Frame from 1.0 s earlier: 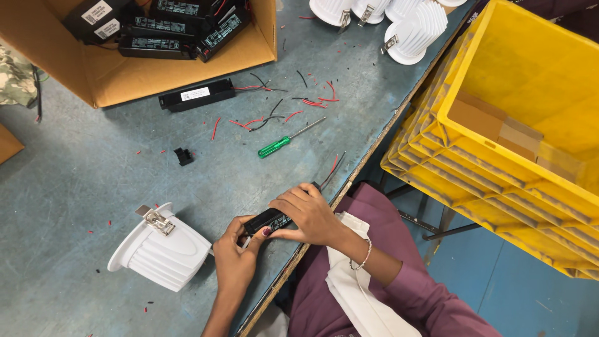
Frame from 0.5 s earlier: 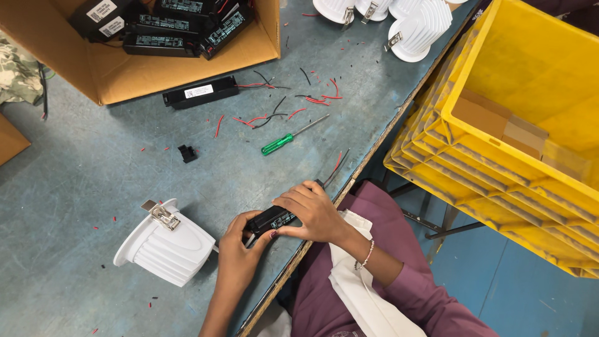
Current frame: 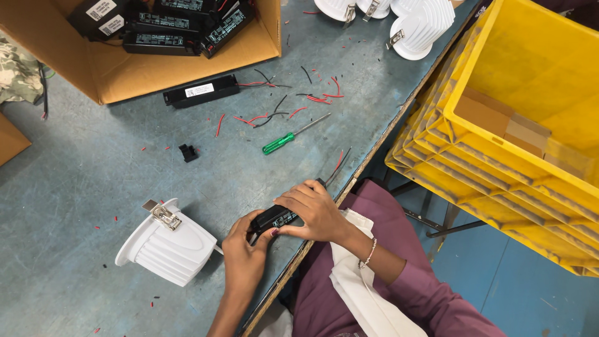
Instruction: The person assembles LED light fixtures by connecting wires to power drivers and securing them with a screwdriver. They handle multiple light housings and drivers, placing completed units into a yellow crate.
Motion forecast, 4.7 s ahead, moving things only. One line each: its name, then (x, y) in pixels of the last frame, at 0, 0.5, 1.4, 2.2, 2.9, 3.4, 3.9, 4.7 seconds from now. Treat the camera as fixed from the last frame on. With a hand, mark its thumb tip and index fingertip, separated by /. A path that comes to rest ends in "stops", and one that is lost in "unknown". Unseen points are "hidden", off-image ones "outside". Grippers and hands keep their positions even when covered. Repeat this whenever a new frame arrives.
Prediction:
left hand: (273, 230)/(262, 211) (276, 228)/(264, 211) (278, 229)/(263, 208) (267, 249)/(272, 219) (268, 244)/(272, 212) (277, 249)/(272, 224) (276, 244)/(266, 224) (283, 237)/(272, 223)
right hand: (277, 232)/(278, 201) (278, 230)/(278, 199) (278, 229)/(278, 198) (273, 248)/(278, 217) (278, 246)/(282, 214) stops

